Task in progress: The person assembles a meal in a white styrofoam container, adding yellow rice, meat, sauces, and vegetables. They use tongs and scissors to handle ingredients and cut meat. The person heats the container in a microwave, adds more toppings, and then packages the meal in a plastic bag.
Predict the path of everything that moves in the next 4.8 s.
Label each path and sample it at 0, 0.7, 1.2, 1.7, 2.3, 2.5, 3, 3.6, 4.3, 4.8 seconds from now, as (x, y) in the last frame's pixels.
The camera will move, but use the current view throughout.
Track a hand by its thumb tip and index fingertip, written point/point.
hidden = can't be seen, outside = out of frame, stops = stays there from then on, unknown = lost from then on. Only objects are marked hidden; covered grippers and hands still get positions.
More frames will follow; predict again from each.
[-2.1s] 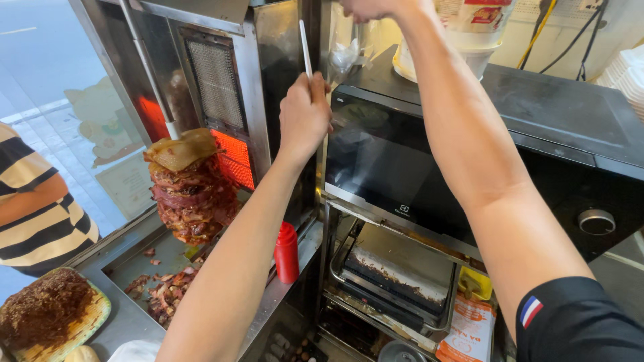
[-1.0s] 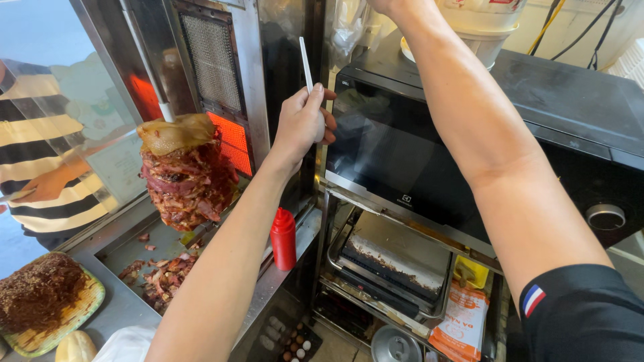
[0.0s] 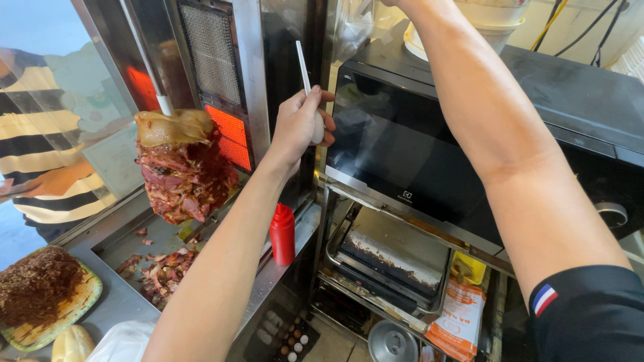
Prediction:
white plastic spoon: (307, 86) (316, 84) (319, 81) (275, 97) hidden hidden hidden hidden hidden hidden
plastic bag with white styrofoam containers: (121, 343) (121, 343) (121, 343) (121, 343) (121, 343) outside outside outside outside outside
left hand: (316, 88)/(333, 101) (323, 84)/(340, 97) (325, 81)/(342, 93) (319, 137)/(284, 105) outside outside outside outside outside outside
right hand: (384, 8)/(387, 11) (393, 10)/(395, 15) (408, 16)/(411, 22) unknown

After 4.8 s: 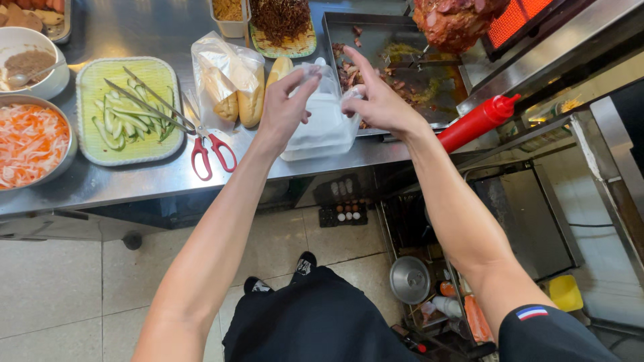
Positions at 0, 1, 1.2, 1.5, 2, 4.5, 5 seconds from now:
plastic bag with white styrofoam containers: (320, 121) (342, 147) (340, 147) (345, 146) (359, 145) hidden hidden
folded banknotes: hidden hidden hidden hidden hidden (259, 80) (245, 111)
left hand: (316, 82)/(319, 77) (358, 116)/(359, 79) (358, 111)/(368, 86) (376, 88)/(363, 97) (388, 72)/(390, 66) (262, 73)/(273, 84) (243, 105)/(256, 112)
right hand: (347, 106)/(350, 50) (375, 132)/(402, 21) (386, 122)/(413, 26) (392, 102)/(409, 36) (386, 87)/(386, 89) unknown

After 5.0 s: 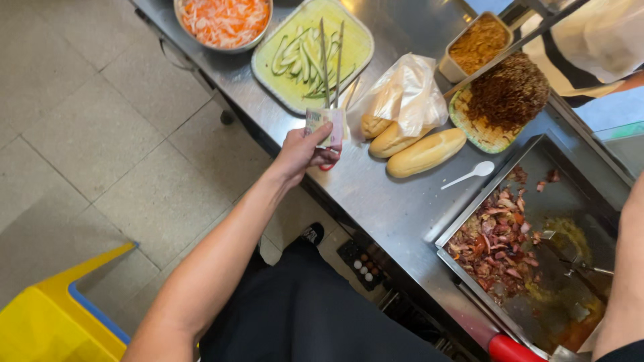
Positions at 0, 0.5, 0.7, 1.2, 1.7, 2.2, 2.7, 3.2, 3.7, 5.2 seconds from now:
folded banknotes: (324, 127) (239, 76) (237, 84) (173, 85) (145, 107) (107, 61) hidden hidden hidden hidden
metal cash drawer: (179, 55) (179, 55) (179, 55) (179, 55) (164, 72) (108, 75) (98, 30) hidden hidden hidden
small pale food scrap: hidden hidden hidden hidden hidden hidden hidden (108, 102) (156, 99) (126, 89)
left hand: (326, 122)/(333, 134) (241, 74)/(255, 87) (236, 82)/(248, 97) (151, 68)/(187, 91) (153, 74)/(162, 77) (92, 115)/(113, 113) (82, 39)/(102, 37) (85, 102)/(109, 99) (97, 87)/(122, 83) (113, 132)/(130, 134)

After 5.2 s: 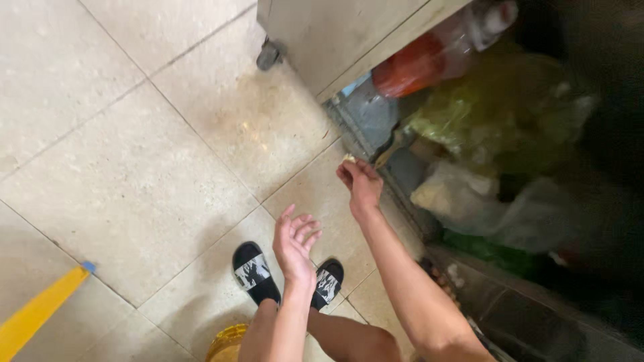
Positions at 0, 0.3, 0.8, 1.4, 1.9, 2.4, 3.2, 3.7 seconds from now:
left hand: (288, 218)/(295, 205) (337, 310)/(344, 286) unknown
right hand: (348, 165)/(348, 164) (392, 271)/(382, 260) unknown

